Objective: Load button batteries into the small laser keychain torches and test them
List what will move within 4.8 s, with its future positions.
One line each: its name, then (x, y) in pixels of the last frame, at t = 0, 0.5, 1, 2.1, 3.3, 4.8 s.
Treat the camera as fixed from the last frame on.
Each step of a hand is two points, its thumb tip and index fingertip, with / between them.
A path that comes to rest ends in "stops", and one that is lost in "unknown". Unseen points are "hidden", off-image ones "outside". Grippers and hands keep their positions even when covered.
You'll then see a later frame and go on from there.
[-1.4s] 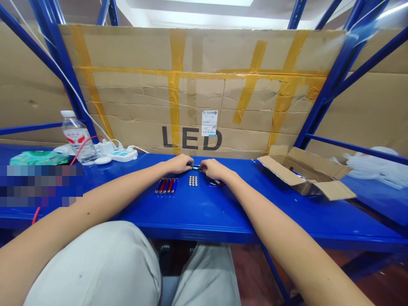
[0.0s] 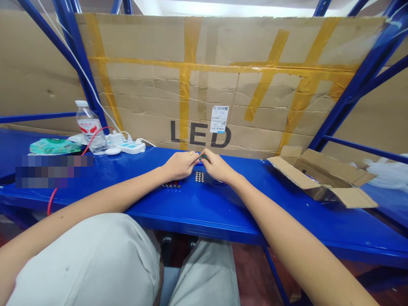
green carabiner with end cap: hidden hidden (205, 151) (210, 165) hidden hidden
left hand: (198, 160)/(196, 163) (199, 158)/(195, 164) (203, 153)/(202, 160) (199, 164)/(199, 167) (200, 166)/(204, 167) (197, 167)/(199, 169)
right hand: (202, 159)/(200, 159) (203, 157)/(200, 159) (206, 153)/(202, 155) (213, 165)/(210, 166) (207, 167)/(204, 168) (205, 168)/(204, 170)

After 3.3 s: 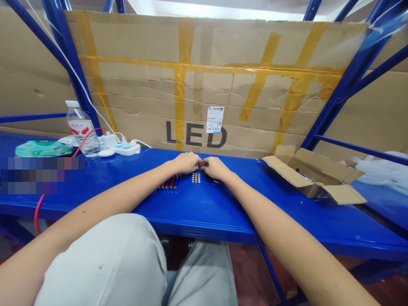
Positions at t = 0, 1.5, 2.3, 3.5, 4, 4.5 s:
left hand: (197, 166)/(200, 168) (194, 167)/(196, 169) (183, 153)/(189, 153) (159, 174)/(161, 175) (161, 166)/(163, 167) (197, 165)/(198, 165)
right hand: (203, 168)/(201, 169) (202, 169)/(201, 171) (207, 164)/(202, 166) (210, 166)/(205, 167) (208, 167)/(201, 167) (194, 165)/(191, 160)

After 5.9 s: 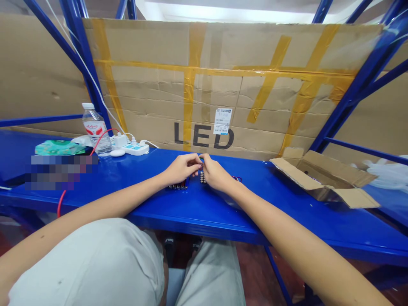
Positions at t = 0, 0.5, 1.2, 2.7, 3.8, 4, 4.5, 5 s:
green carabiner with end cap: (201, 157) (221, 158) (248, 179) (244, 182) (244, 182) (244, 182) hidden hidden
left hand: (203, 166)/(201, 167) (175, 158)/(173, 158) (168, 163)/(170, 163) (171, 169)/(173, 171) (171, 170)/(175, 172) (171, 169)/(175, 170) (199, 165)/(201, 166) (199, 164)/(205, 162)
right hand: (202, 165)/(196, 160) (221, 161)/(218, 159) (251, 177)/(253, 179) (242, 175)/(237, 171) (237, 172)/(235, 172) (237, 169)/(235, 170) (211, 167)/(206, 162) (214, 165)/(212, 166)

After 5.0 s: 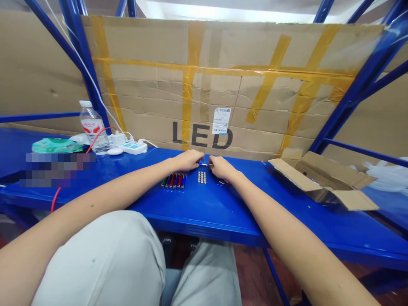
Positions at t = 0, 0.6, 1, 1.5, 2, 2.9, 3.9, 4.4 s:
blue carabiner with end cap: (211, 165) (208, 157) (207, 156) (212, 162) (211, 163) stops
left hand: (197, 164)/(203, 162) (202, 160)/(202, 159) (202, 155)/(200, 164) (202, 165)/(201, 167) (198, 164)/(200, 165) (204, 168)/(203, 170) (201, 168)/(202, 170) (201, 168)/(201, 171)
right hand: (212, 165)/(210, 166) (207, 159)/(204, 161) (207, 158)/(202, 158) (214, 164)/(211, 163) (212, 163)/(209, 162) (210, 165)/(207, 164) stops

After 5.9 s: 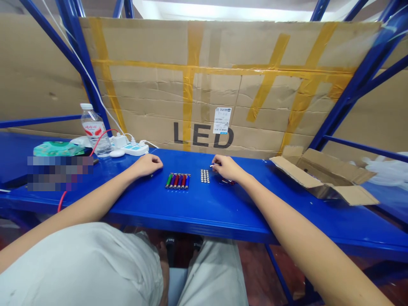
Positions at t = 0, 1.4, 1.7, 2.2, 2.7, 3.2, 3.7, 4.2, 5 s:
blue carabiner with end cap: (212, 166) (206, 162) (203, 165) (201, 160) (201, 170) (232, 161) (241, 155) (255, 180) (253, 184)
left hand: (164, 167)/(162, 168) (205, 164)/(207, 163) (203, 168)/(202, 168) (198, 163)/(197, 162) (200, 163)/(199, 163) (174, 155)/(176, 154) (174, 155)/(173, 154) (169, 164)/(170, 165) (169, 166)/(170, 168)
right hand: (214, 166)/(213, 166) (201, 165)/(205, 165) (199, 167)/(204, 167) (202, 162)/(204, 160) (204, 169)/(202, 170) (232, 164)/(227, 162) (237, 161)/(236, 159) (256, 182)/(261, 185) (257, 182)/(254, 184)

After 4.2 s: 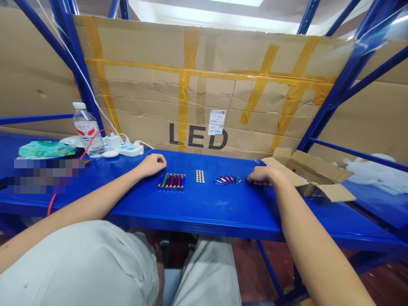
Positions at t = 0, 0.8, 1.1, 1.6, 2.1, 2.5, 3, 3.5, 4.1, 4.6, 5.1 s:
left hand: (165, 165)/(166, 166) (165, 166)/(165, 169) (165, 167)/(166, 169) (165, 169)/(166, 172) (165, 170)/(164, 174) (165, 170)/(164, 174) (159, 166)/(160, 166) (158, 165)/(161, 161) (158, 168)/(159, 168) (181, 167)/(184, 168) (183, 173)/(184, 176)
right hand: (249, 182)/(254, 184) (250, 182)/(247, 184) (250, 181)/(246, 183) (247, 173)/(244, 175) (241, 165)/(240, 167) (241, 165)/(240, 167) (241, 166)/(239, 168) (242, 171)/(239, 172) (241, 171)/(239, 171) (213, 165)/(211, 167) (191, 180)/(181, 180)

